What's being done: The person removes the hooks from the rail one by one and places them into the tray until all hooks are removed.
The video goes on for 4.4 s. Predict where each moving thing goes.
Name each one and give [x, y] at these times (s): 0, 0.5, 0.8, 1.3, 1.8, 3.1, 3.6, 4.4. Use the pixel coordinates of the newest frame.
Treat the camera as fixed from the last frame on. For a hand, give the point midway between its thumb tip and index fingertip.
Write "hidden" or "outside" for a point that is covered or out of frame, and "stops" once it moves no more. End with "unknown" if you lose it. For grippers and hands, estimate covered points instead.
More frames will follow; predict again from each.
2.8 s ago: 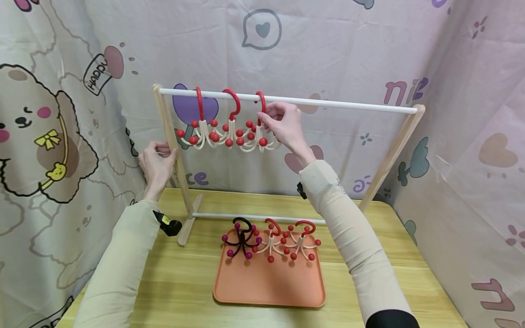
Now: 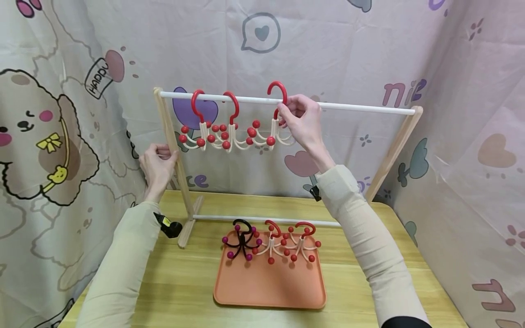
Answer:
red and cream multi-prong hook: [274, 126] [276, 131] [272, 151] [254, 195] [238, 241] [233, 271] stops
right hand: [274, 103] [282, 114] [277, 138] [259, 185] [244, 232] [236, 266] stops

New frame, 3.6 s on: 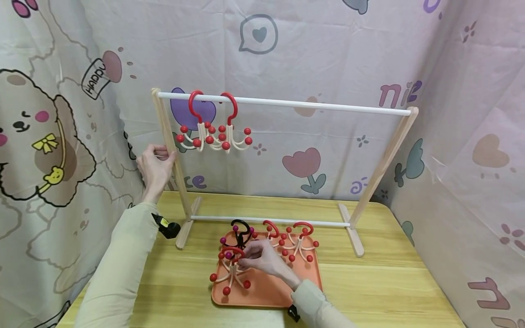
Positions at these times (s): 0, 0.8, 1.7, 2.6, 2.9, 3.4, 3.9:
right hand: [233, 265] [233, 265] [238, 234] [227, 113] [226, 112] [228, 111] [232, 107]

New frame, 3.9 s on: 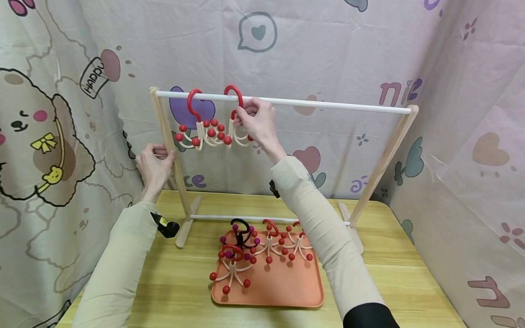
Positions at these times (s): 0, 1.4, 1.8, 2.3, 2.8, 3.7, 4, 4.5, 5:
red and cream multi-prong hook: [232, 125] [253, 145] [258, 171] [265, 197] [266, 222] [270, 246] [267, 259] [266, 266] [265, 268]
right hand: [231, 106] [262, 135] [268, 163] [276, 191] [278, 218] [277, 244] [272, 255] [267, 263] [266, 266]

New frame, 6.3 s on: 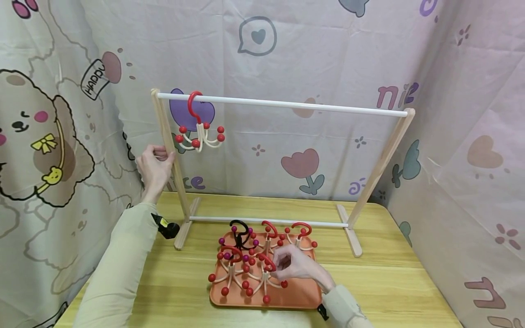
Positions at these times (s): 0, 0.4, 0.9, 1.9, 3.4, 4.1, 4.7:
right hand: [269, 277] [269, 277] [266, 274] [265, 238] [250, 180] [231, 150] [203, 126]

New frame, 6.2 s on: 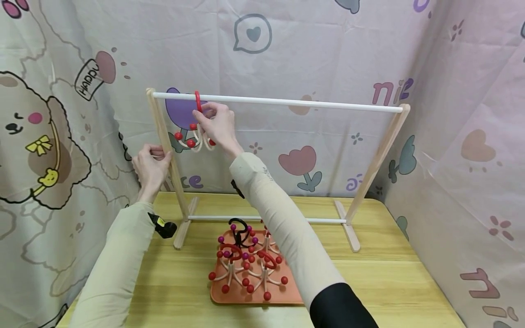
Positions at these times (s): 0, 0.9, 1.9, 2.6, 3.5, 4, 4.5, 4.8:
red and cream multi-prong hook: [200, 129] [201, 122] [233, 143] [273, 190] [302, 241] [304, 257] [303, 266] [302, 267]
right hand: [187, 111] [204, 107] [245, 132] [287, 182] [319, 236] [318, 252] [313, 262] [311, 263]

